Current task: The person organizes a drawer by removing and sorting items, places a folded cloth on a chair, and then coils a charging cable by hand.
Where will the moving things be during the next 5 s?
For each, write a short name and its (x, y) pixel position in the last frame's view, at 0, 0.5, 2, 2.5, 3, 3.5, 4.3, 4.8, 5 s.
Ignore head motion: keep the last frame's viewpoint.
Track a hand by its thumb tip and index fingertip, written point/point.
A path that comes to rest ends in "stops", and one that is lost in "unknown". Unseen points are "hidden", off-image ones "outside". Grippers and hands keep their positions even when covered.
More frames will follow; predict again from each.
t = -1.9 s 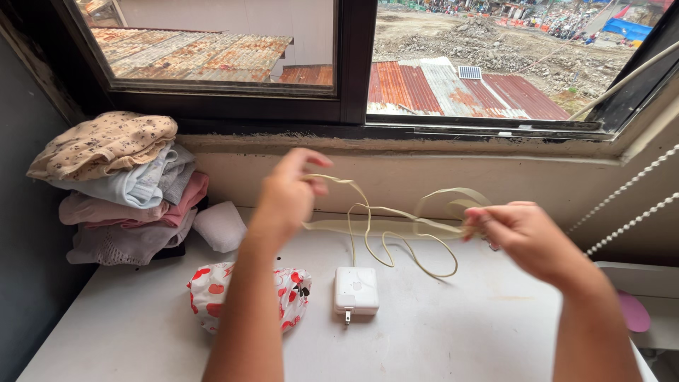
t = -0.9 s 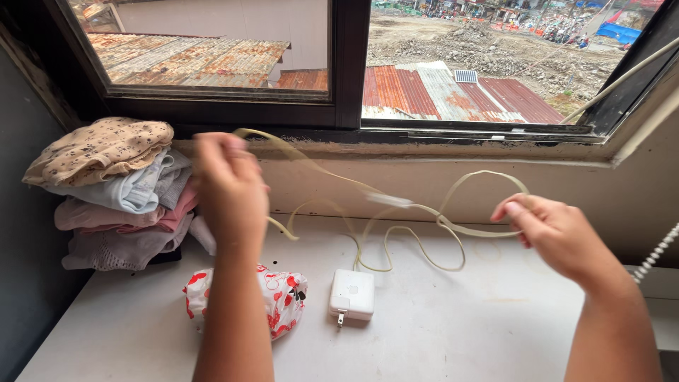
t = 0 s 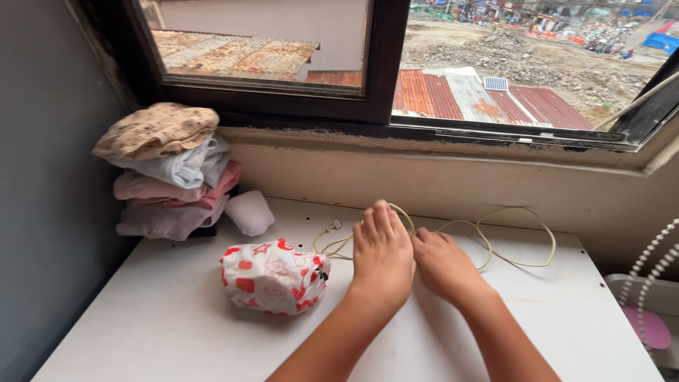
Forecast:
white laptop charger with cable: (408, 236) (414, 264) (413, 328) (392, 292) (437, 329) (386, 299) (373, 283) (384, 297) (390, 301)
left hand: (398, 248)/(383, 209) (410, 305)/(408, 274) (406, 245)/(432, 224) (374, 220)/(397, 194) (462, 282)/(459, 294) (382, 222)/(394, 239) (337, 212)/(347, 221) (356, 216)/(368, 230) (365, 220)/(378, 230)
right hand: (422, 259)/(412, 250) (440, 288)/(428, 269) (429, 280)/(426, 262) (477, 364)/(471, 359) (504, 302)/(490, 292) (573, 291)/(550, 286) (656, 206)/(629, 222) (507, 267)/(499, 234) (428, 276)/(414, 253)

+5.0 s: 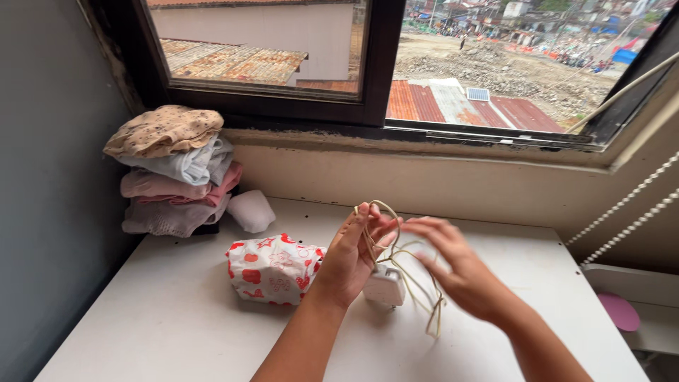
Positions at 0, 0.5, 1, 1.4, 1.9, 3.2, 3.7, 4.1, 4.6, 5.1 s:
white laptop charger with cable: (385, 280) (380, 289) (385, 311) (388, 269) (393, 309) (378, 281) (382, 295) (363, 291) (377, 318) (373, 296)
left hand: (360, 207)/(373, 216) (366, 210)/(384, 188) (389, 226)/(419, 208) (377, 222)/(381, 180) (410, 269)/(427, 224) (380, 215)/(417, 216) (404, 235)/(401, 264) (357, 208)/(359, 225) (381, 229)/(417, 246) (349, 216)/(368, 219)
right hand: (419, 257)/(406, 237) (425, 230)/(416, 225) (401, 243)/(393, 232) (417, 242)/(412, 251) (409, 228)/(396, 230) (476, 299)/(448, 276) (501, 234)/(472, 216) (547, 182)/(548, 182) (551, 186)/(545, 172) (463, 229)/(471, 197)

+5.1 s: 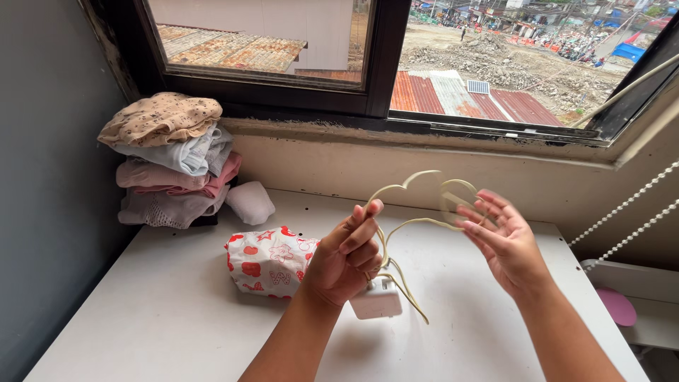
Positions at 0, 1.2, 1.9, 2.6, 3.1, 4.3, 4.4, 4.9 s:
white laptop charger with cable: (379, 291) (373, 284) (364, 276) (404, 320) (406, 338) outside outside outside
left hand: (355, 208)/(375, 212) (341, 199)/(363, 183) (344, 195)/(368, 163) (429, 250)/(430, 293) (405, 225)/(457, 216) (486, 380)/outside (446, 371)/outside (277, 255)/(357, 215)
right hand: (470, 225)/(478, 193) (456, 195)/(440, 182) (383, 266)/(372, 250) (456, 254)/(470, 249) (427, 252)/(411, 283) (571, 373)/(591, 364) outside outside/(430, 373)

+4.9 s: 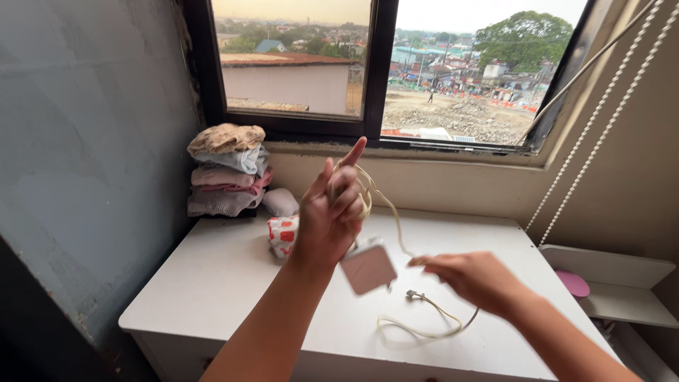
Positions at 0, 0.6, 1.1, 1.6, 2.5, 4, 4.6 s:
white laptop charger with cable: (368, 258) (363, 243) (370, 247) (399, 299) (366, 240) (381, 270) (383, 284)
left hand: (325, 160)/(362, 145) (358, 155)/(366, 130) (400, 183)/(413, 161) (414, 183)/(443, 221) (399, 166)/(401, 142) (427, 203)/(428, 224) (408, 210)/(385, 231)
right hand: (431, 275)/(407, 260) (416, 268)/(420, 257) (440, 238)/(424, 241) (439, 184)/(434, 190) (426, 249)/(423, 245) (410, 254)/(410, 248) (423, 217)/(406, 217)

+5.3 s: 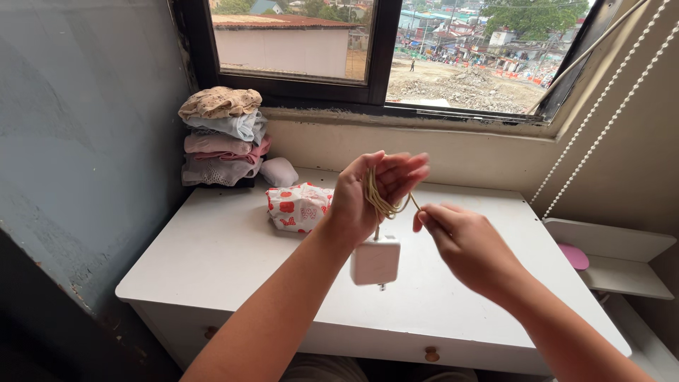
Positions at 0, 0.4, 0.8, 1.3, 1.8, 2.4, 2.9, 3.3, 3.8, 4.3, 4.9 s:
white laptop charger with cable: (376, 250) (388, 276) (377, 267) (376, 258) (383, 277) (400, 263) (408, 205) (402, 199) (387, 196) (428, 199) (418, 204)
left hand: (375, 155)/(403, 160) (385, 159)/(367, 202) (404, 172)/(374, 205) (404, 181)/(399, 198) (417, 191)/(403, 197) (421, 187)/(397, 194) (414, 181)/(389, 186) (410, 180)/(386, 182) (377, 161)/(379, 181) (422, 162)/(415, 179) (420, 156)/(418, 174)
right hand: (426, 222)/(423, 232) (423, 219)/(399, 230) (412, 212)/(396, 221) (416, 208)/(402, 216) (408, 216)/(402, 197) (412, 218)/(439, 194) (420, 214)/(432, 231) (449, 186)/(436, 196) (436, 215)/(429, 215) (437, 185)/(423, 191) (427, 196)/(417, 170)

